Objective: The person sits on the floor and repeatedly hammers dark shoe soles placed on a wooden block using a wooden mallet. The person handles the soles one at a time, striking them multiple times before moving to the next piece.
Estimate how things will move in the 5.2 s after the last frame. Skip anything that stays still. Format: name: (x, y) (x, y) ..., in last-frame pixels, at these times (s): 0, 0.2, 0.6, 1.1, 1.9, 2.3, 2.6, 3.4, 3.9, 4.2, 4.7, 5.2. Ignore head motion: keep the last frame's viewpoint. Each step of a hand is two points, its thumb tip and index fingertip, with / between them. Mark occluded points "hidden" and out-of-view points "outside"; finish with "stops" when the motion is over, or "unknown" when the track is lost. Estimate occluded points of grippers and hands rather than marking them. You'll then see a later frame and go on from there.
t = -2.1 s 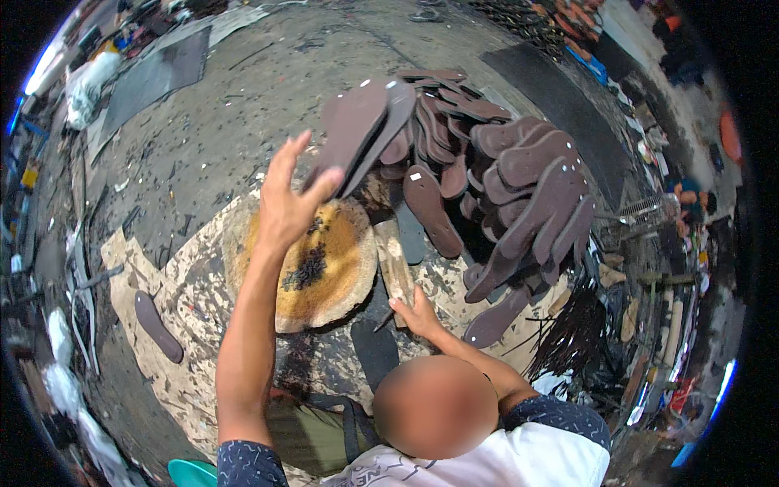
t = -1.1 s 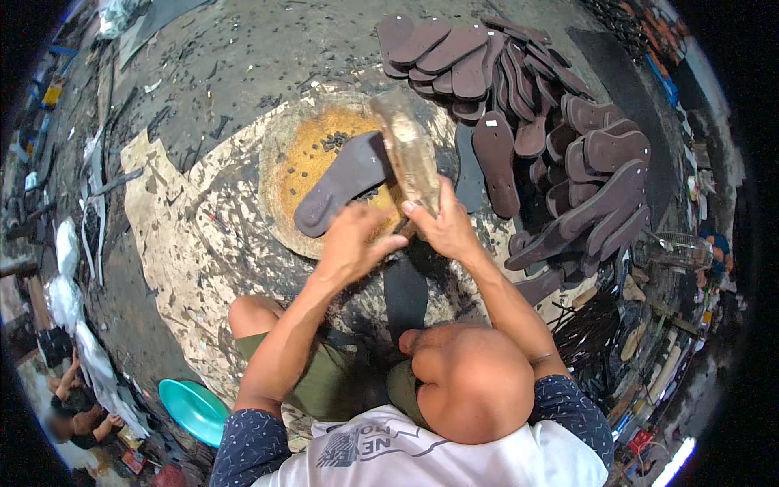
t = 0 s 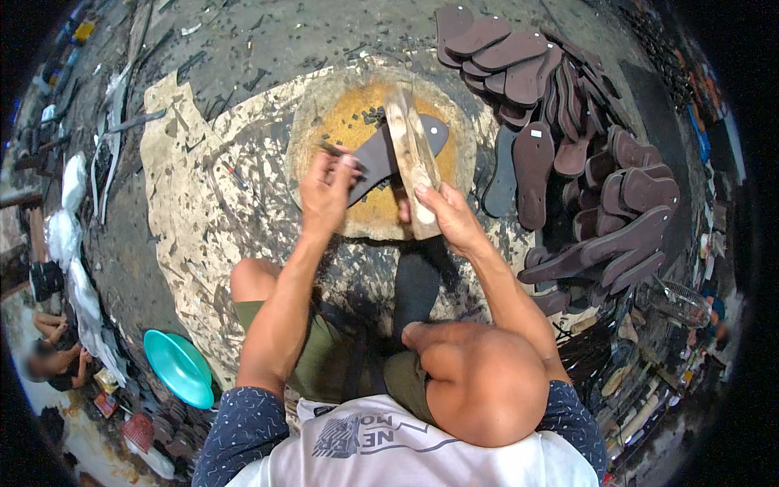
wooden mallet stick: (413, 164) (408, 149) (411, 171) (415, 128) (415, 188) (432, 126) (394, 198) (459, 180) (444, 158) (455, 165) (455, 188) (559, 118)
dark metal hole punch: (341, 156) (370, 182) (327, 149) (335, 148) (341, 166) (347, 167) (337, 162) (310, 150) stops
metal punch with red band: (229, 178) (229, 178) (229, 178) (229, 178) hidden hidden hidden (222, 179) (401, 174) (399, 175) (407, 123) (409, 127)
left hand: (351, 159)/(352, 153) (383, 189)/(379, 180) (332, 147)/(334, 146) (342, 154)/(338, 148) (351, 165)/(353, 165) (362, 176)/(358, 170) (373, 185)/(370, 176) (224, 175)/(216, 182) (421, 183)/(419, 178) (395, 172)/(394, 167) (412, 124)/(408, 126) (414, 135)/(409, 131)
right hand: (419, 185)/(410, 188) (407, 176)/(397, 172) (419, 198)/(415, 199) (433, 164)/(420, 169) (426, 211)/(419, 213) (456, 185)/(436, 186) (420, 236)/(433, 231) (465, 207)/(460, 201) (445, 194)/(444, 178) (450, 197)/(456, 181) (463, 210)/(459, 205) (554, 150)/(533, 130)

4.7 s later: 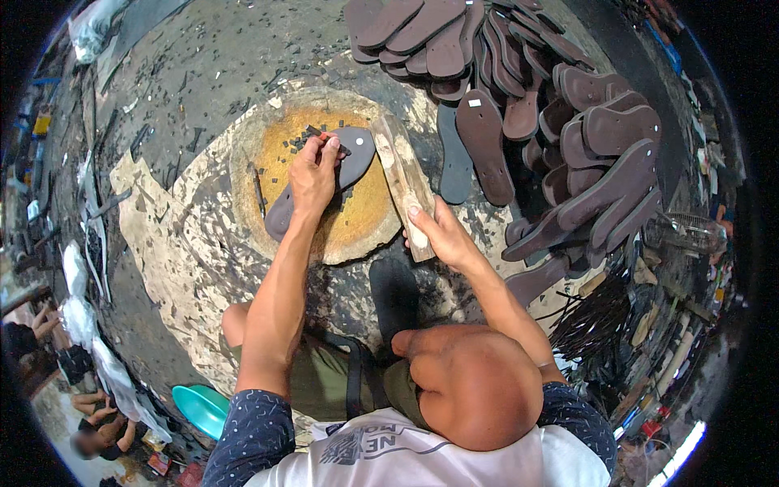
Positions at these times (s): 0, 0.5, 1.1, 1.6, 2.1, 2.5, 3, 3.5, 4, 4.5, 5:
brown rubber sole with grey underside: (333, 173) (333, 173) (322, 172) (471, 42) (424, 32) stops
wooden mallet stick: (404, 186) (453, 85) (392, 179) (445, 208) (320, 159) (354, 153) (93, 193) (25, 202) hidden hidden hidden
dark metal hole punch: (259, 194) (259, 194) (259, 194) (251, 197) (242, 200) hidden hidden hidden hidden hidden hidden
metal punch with red band: (327, 141) (326, 145) hidden hidden hidden hidden hidden (140, 262) (638, 363) (605, 436) hidden
round wooden block: (319, 174) (319, 174) (319, 174) (319, 174) (319, 174) (326, 175) (123, 200) (107, 201) stops
left hand: (335, 139)/(335, 141) (340, 150)/(335, 147) (311, 163)/(304, 162) (272, 132)/(268, 134) (248, 211)/(248, 208) (257, 232)/(260, 234) (108, 265)/(117, 271) (203, 255)/(200, 222) (207, 221)/(210, 212) (194, 198)/(202, 183) (215, 222)/(220, 209)
right hand: (414, 209)/(413, 202) (450, 130)/(429, 111) (403, 198)/(394, 208) (445, 234)/(437, 230) (368, 152)/(384, 123) (405, 141)/(415, 127) (120, 156)/(125, 141) (166, 255)/(171, 236) (617, 339)/(618, 330) (601, 435)/(601, 438) (602, 433)/(600, 439)

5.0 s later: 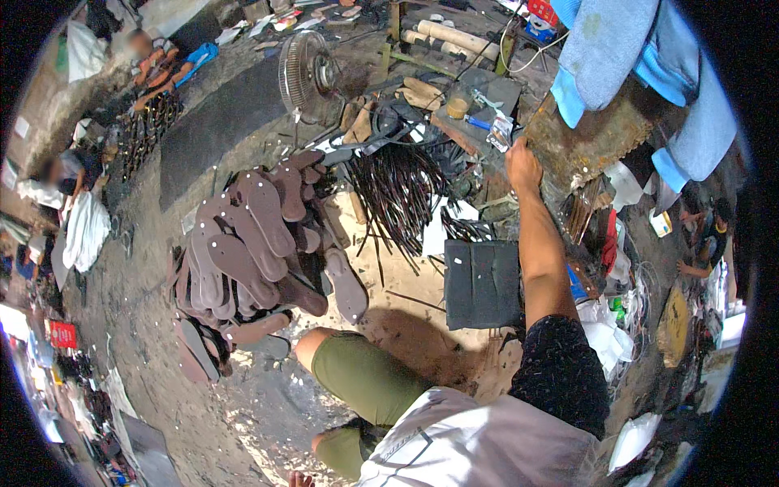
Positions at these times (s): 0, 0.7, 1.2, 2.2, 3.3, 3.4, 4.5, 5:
left hand: (293, 475)/(293, 470) (322, 476)/(320, 474) (327, 468)/(326, 465) outside (322, 467)/(332, 467) (322, 467)/(332, 467) (293, 412)/(304, 422) (339, 439)/(345, 440)
right hand: (510, 149)/(520, 145) (504, 161)/(514, 152) (515, 154)/(519, 142) (362, 190)/(372, 189) (289, 41)/(295, 46) (285, 41)/(293, 47) (298, 35)/(303, 32) (452, 230)/(458, 228)

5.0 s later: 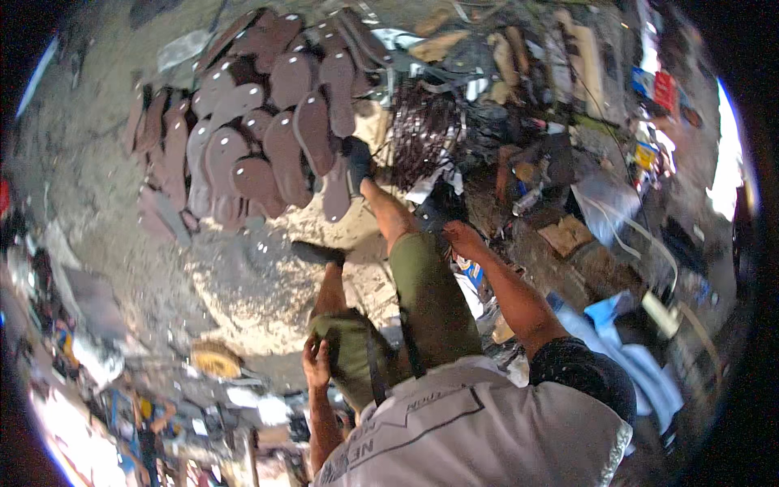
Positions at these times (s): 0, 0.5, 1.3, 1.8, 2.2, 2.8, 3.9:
bundle of glossy brown straps: hidden (456, 143) (456, 129) (442, 121) (451, 142) (475, 162) (259, 239)
left hand: (320, 343)/(315, 335) (235, 295)/(233, 287) (206, 279)/(195, 271) (222, 338)/(210, 334) (213, 337)/(201, 329) (229, 306)/(217, 293) (240, 283)/(237, 280)
right hand: (443, 227)/(447, 221) (433, 132)/(466, 131) (458, 118)/(461, 114) (418, 124)/(440, 111) (443, 144)/(449, 137) (458, 191)/(463, 179) (281, 202)/(276, 183)

